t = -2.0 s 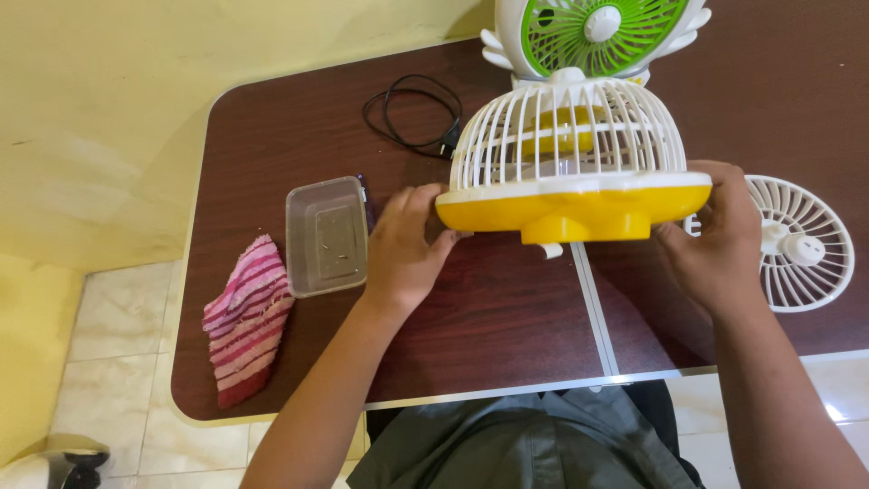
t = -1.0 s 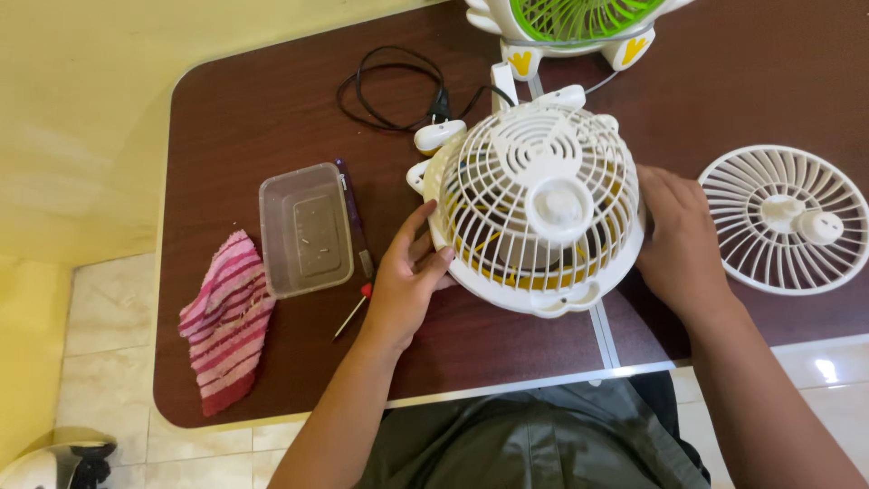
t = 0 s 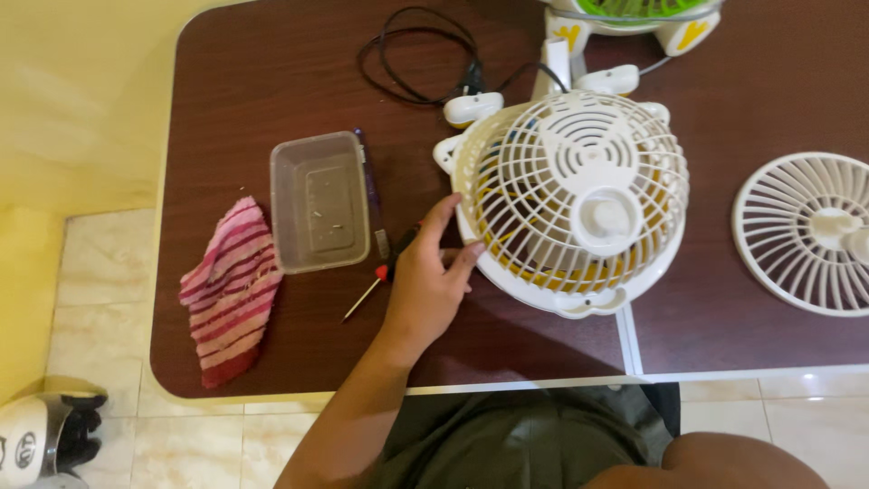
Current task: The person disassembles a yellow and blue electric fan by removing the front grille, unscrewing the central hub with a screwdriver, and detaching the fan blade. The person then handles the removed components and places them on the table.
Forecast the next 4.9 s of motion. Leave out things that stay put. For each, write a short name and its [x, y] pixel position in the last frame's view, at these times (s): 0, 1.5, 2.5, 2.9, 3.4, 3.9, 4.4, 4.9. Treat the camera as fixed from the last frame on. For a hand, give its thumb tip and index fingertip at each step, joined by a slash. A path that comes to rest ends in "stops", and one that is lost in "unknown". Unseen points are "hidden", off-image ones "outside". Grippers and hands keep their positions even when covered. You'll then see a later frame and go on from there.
red and black screwdriver: [384, 270] [409, 247] [529, 255] [575, 277] [581, 285] [588, 286] [598, 297] [600, 292]
left hand: [480, 246]/[458, 196] [408, 279]/[390, 244] [543, 277]/[535, 240] [582, 292]/[576, 247] [587, 295]/[580, 249] [593, 300]/[585, 252] [593, 309]/[595, 264] [603, 301]/[600, 264]
right hand: [551, 402]/[540, 401] [602, 375]/[591, 370] [598, 322]/[591, 300] [594, 330]/[592, 304] [596, 331]/[595, 307] stops

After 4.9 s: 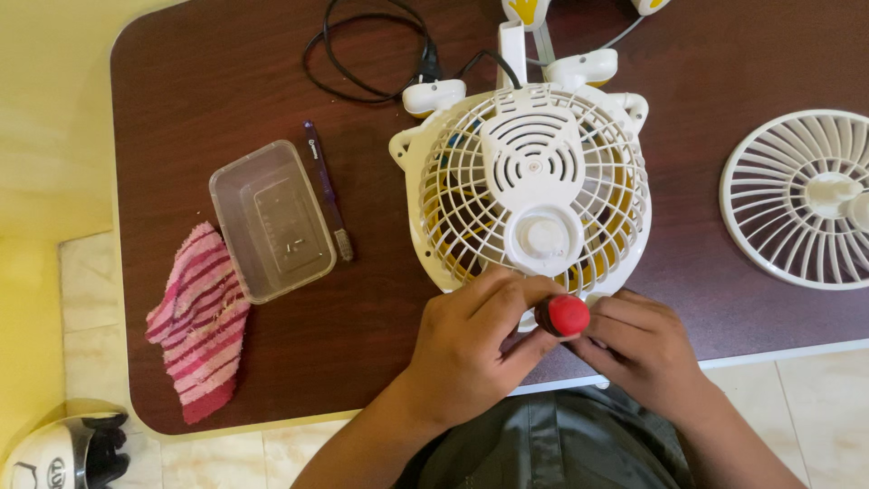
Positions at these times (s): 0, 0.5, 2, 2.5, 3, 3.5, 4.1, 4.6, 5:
white and yellow electric fan: [528, 194] [528, 197] [511, 182] [511, 182] [511, 182] [511, 182] [511, 182] [511, 182] [519, 147]
red and black screwdriver: [561, 316] [555, 320] [563, 303] [568, 311] [556, 303] [567, 301] [551, 262] [570, 257] [576, 245]
left hand: [561, 328]/[550, 294] [569, 344]/[541, 291] [548, 336]/[552, 293] [557, 347]/[562, 278] [555, 348]/[562, 274] [561, 349]/[557, 271] [535, 299]/[543, 237] [565, 303]/[561, 224] [559, 290]/[560, 229]
right hand: [566, 345]/[572, 326] [572, 344]/[572, 313] [578, 319]/[569, 286] [582, 331]/[575, 295] [574, 324]/[575, 294] [570, 323]/[572, 275] [549, 295]/[545, 242] [578, 273]/[565, 241] [600, 258]/[585, 244]

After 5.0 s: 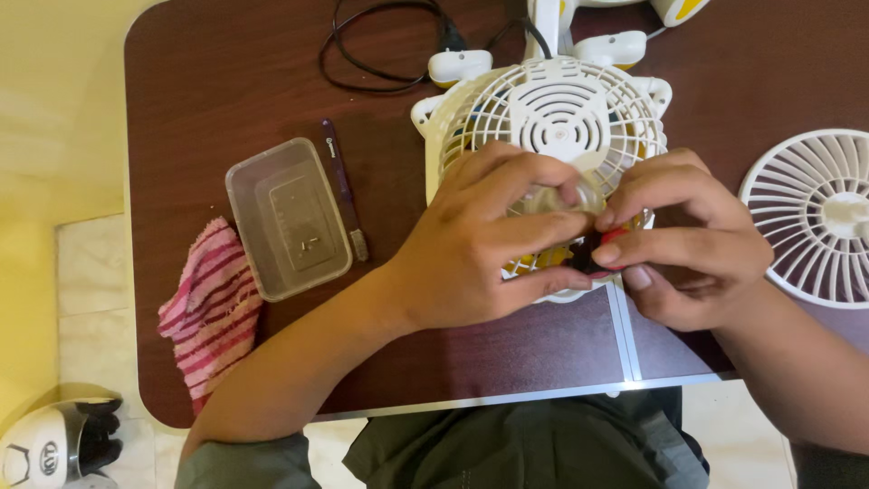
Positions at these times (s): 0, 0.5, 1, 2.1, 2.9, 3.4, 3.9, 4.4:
white and yellow electric fan: [546, 149] [539, 161] [569, 160] [539, 159] stops
red and black screwdriver: [595, 251] [589, 272] [594, 275] [595, 267] [591, 282] [590, 281] [585, 278] [579, 278]
left hand: [575, 295]/[579, 234] [582, 333]/[590, 220] [584, 331]/[597, 232] [577, 324]/[587, 232] [582, 319]/[589, 246] [583, 331]/[582, 241] [571, 319]/[579, 228] [564, 320]/[575, 232]
right hand: [618, 265]/[604, 250] [596, 304]/[616, 242] [592, 306]/[599, 243] [607, 281]/[598, 242] [585, 319]/[590, 251] [585, 308]/[596, 249] stops

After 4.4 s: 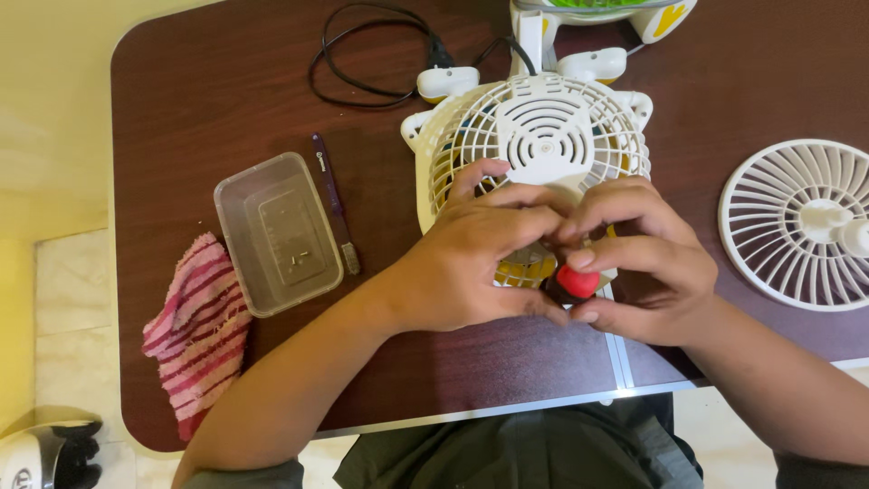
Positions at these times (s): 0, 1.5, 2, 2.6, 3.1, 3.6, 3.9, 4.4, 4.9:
red and black screwdriver: [572, 283] [562, 223] [569, 233] [593, 248] [587, 251] [584, 255] [578, 253] stops
left hand: [556, 324]/[568, 238] [579, 287]/[568, 207] [581, 299]/[570, 216] [587, 304]/[585, 227] [577, 299]/[611, 200] [587, 296]/[607, 219] [587, 294]/[607, 214] [578, 297]/[598, 222] [579, 306]/[597, 224]
right hand: [574, 312]/[583, 258] [564, 325]/[571, 297] [560, 316]/[561, 304] [593, 288]/[593, 279] [596, 288]/[590, 284] [598, 285]/[593, 283] [598, 285]/[593, 281] [617, 298]/[588, 281] [619, 298]/[599, 279]

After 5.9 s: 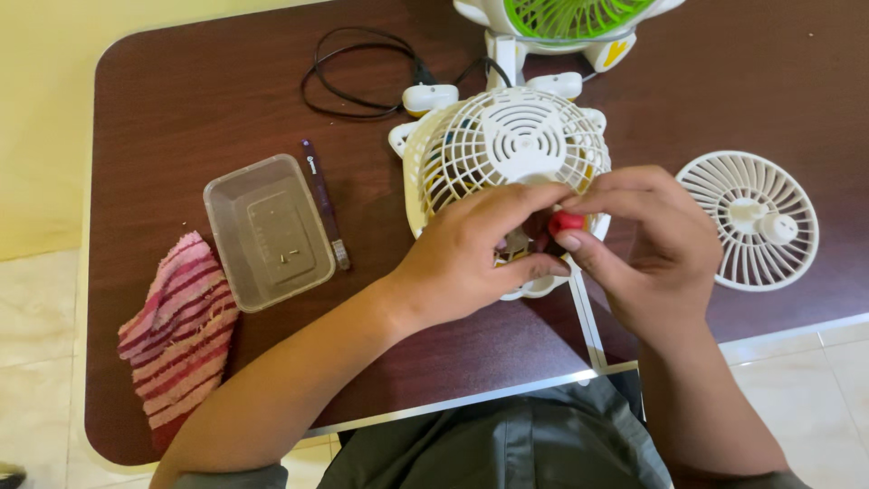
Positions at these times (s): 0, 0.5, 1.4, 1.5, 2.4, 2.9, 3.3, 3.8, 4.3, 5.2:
white and yellow electric fan: [508, 171] [510, 168] [502, 169] [504, 167] [510, 164] [508, 163] [531, 158] [561, 159] [568, 164] [540, 170]
red and black screwdriver: [562, 227] [571, 242] [572, 248] [573, 251] [576, 261] [578, 249] [588, 257] [602, 243] [524, 252] [528, 315]
left hand: [560, 272]/[566, 197] [557, 279]/[563, 201] [553, 284]/[565, 222] [555, 288]/[564, 215] [551, 285]/[564, 230] [553, 282]/[562, 224] [572, 290]/[572, 230] [589, 276]/[582, 206] [550, 268]/[535, 233] [515, 314]/[529, 280]
right hand: [557, 233]/[578, 203] [554, 256]/[578, 219] [568, 272]/[578, 227] [561, 270]/[585, 221] [565, 273]/[577, 235] [577, 262]/[595, 218] [566, 273]/[589, 233] [589, 259]/[613, 211] [596, 274]/[601, 260] [549, 294]/[555, 280]

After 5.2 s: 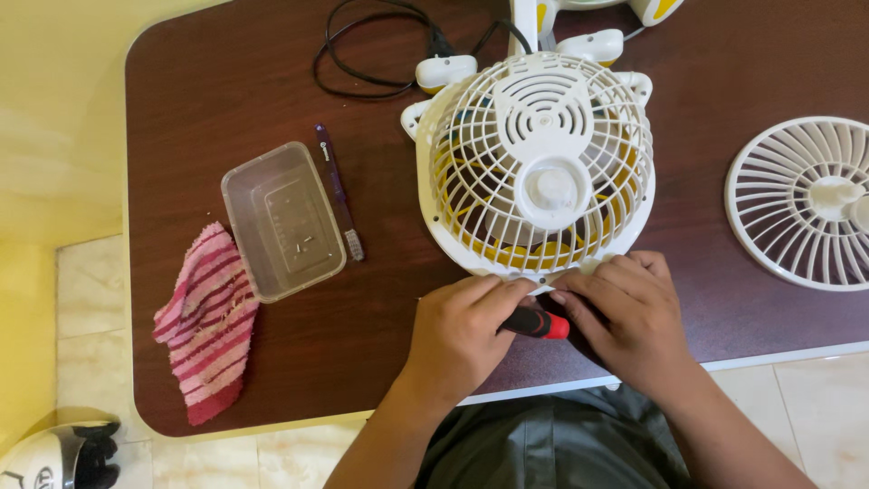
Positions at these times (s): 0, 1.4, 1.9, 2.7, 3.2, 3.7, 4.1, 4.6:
white and yellow electric fan: [538, 168] [557, 177] [557, 177] [541, 178] [524, 189] [491, 180] [471, 186] [471, 186]
red and black screwdriver: [530, 322] [528, 317] [524, 314] [493, 306] [461, 307] [404, 283] [443, 250] [547, 222]
left hand: [517, 320]/[530, 285] [529, 318]/[539, 295] [524, 314]/[537, 289] [502, 311]/[508, 284] [472, 316]/[472, 288] [424, 294]/[412, 267] [452, 295]/[447, 237] [549, 263]/[532, 194]
right hand: [557, 298]/[563, 284] [576, 299]/[566, 250] [571, 296]/[564, 247] [634, 304]/[666, 231] [660, 243]/[684, 179] [628, 260]/[621, 207] [598, 276]/[588, 231] [591, 196]/[579, 176]

